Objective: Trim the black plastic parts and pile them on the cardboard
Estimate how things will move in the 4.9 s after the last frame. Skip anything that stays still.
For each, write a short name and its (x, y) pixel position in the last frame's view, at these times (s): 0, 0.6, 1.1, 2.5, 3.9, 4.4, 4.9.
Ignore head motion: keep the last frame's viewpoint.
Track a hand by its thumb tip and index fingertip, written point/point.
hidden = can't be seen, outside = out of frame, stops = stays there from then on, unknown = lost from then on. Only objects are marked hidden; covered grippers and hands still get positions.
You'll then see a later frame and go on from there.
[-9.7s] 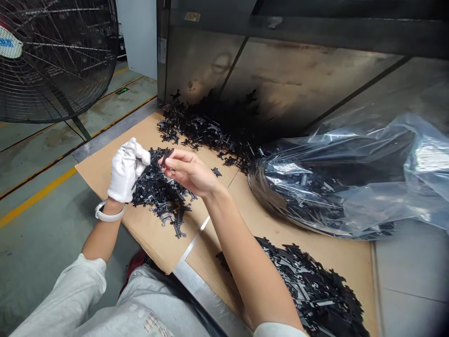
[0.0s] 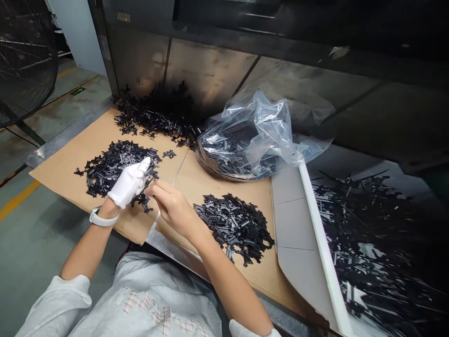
bunch of black plastic runners: (149, 187) (187, 171) hidden (162, 173) (159, 177) (214, 184) (218, 177)
left hand: (153, 164)/(152, 172) (129, 156)/(129, 149) (111, 143)/(110, 143) (147, 158)/(147, 177) (133, 156)/(133, 173) (129, 150)/(118, 156) (145, 146)/(137, 146)
right hand: (159, 193)/(143, 200) (189, 150)/(182, 159) (177, 107)/(178, 110) (171, 162)/(170, 173) (171, 162)/(172, 175) (230, 170)/(227, 182) (219, 154)/(216, 155)

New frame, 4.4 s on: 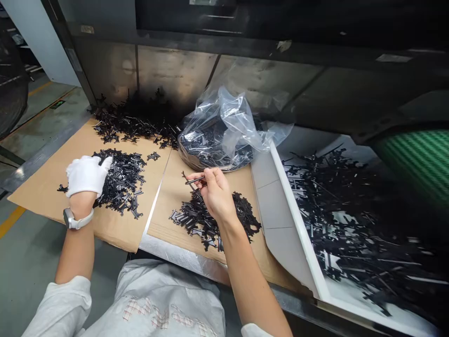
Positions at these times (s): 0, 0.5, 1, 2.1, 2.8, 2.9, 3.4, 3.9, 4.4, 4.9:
bunch of black plastic runners: (194, 181) (197, 174) hidden (165, 176) (148, 168) (145, 171) (135, 183) (182, 176) (163, 159) (158, 178)
left hand: (110, 159)/(101, 167) (126, 154)/(119, 154) (100, 160)/(92, 165) (151, 166)/(160, 167) (115, 154)/(115, 169) (111, 158)/(110, 166) (127, 160)/(128, 176) (110, 160)/(109, 169) (138, 162)/(140, 163) (139, 160)/(143, 179)
right hand: (205, 166)/(206, 177) (195, 152)/(192, 153) (161, 136)/(166, 134) (171, 168)/(169, 176) (155, 164)/(152, 169) (149, 167)/(144, 171) (139, 180)/(133, 186) (184, 161)/(180, 169) (166, 161)/(165, 163) (164, 172)/(168, 180)

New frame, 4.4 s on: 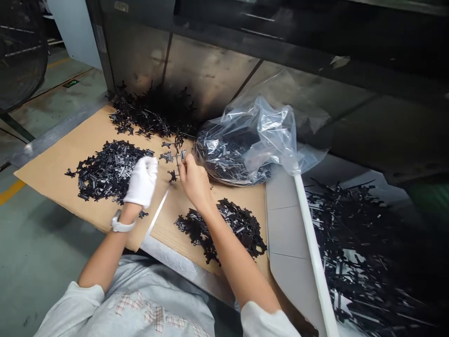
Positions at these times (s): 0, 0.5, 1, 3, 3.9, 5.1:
bunch of black plastic runners: (178, 161) (172, 182) (157, 185) (194, 181) (203, 178) (212, 184)
left hand: (152, 160)/(153, 161) (154, 158)/(155, 178) (133, 150)/(132, 155) (176, 177)/(177, 166) (176, 150)/(169, 140) (183, 136)/(176, 139)
right hand: (182, 163)/(180, 166) (180, 177)/(183, 186) (165, 184)/(162, 188) (181, 178)/(194, 157) (210, 163)/(204, 165) (214, 172)/(209, 173)

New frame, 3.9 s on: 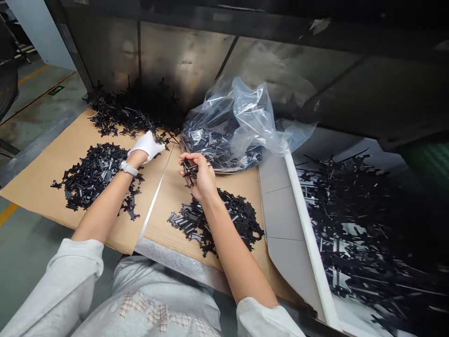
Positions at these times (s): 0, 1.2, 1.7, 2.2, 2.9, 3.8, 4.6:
bunch of black plastic runners: (189, 171) (198, 177) (198, 174) (180, 179) (150, 185) (141, 183) (151, 194)
left hand: (162, 146)/(154, 137) (166, 130)/(161, 134) (155, 124)/(160, 130) (156, 176)/(160, 172) (129, 165)/(132, 168) (127, 177)/(127, 172) (119, 160)/(120, 176)
right hand: (194, 156)/(189, 158) (199, 163)/(195, 165) (194, 160)/(189, 162) (162, 169)/(153, 174) (151, 182)/(143, 183) (141, 183)/(139, 190) (137, 197)/(145, 205)

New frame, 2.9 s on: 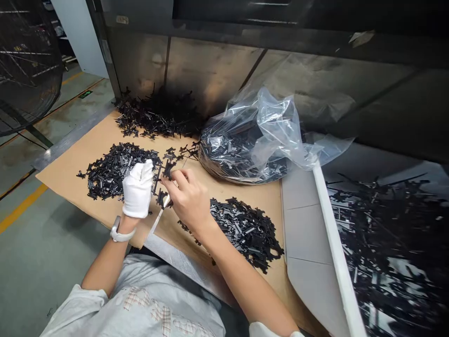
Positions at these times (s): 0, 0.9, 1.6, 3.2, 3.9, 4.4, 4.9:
bunch of black plastic runners: (167, 183) (157, 181) (168, 192) hidden hidden hidden hidden
black plastic sprue with parts: hidden hidden hidden hidden hidden (201, 204) (196, 193)
left hand: (149, 163)/(151, 166) (147, 173)/(146, 170) (141, 157)/(140, 172) unknown
right hand: (169, 181)/(160, 181) (158, 182)/(154, 188) (154, 193)/(160, 202) unknown

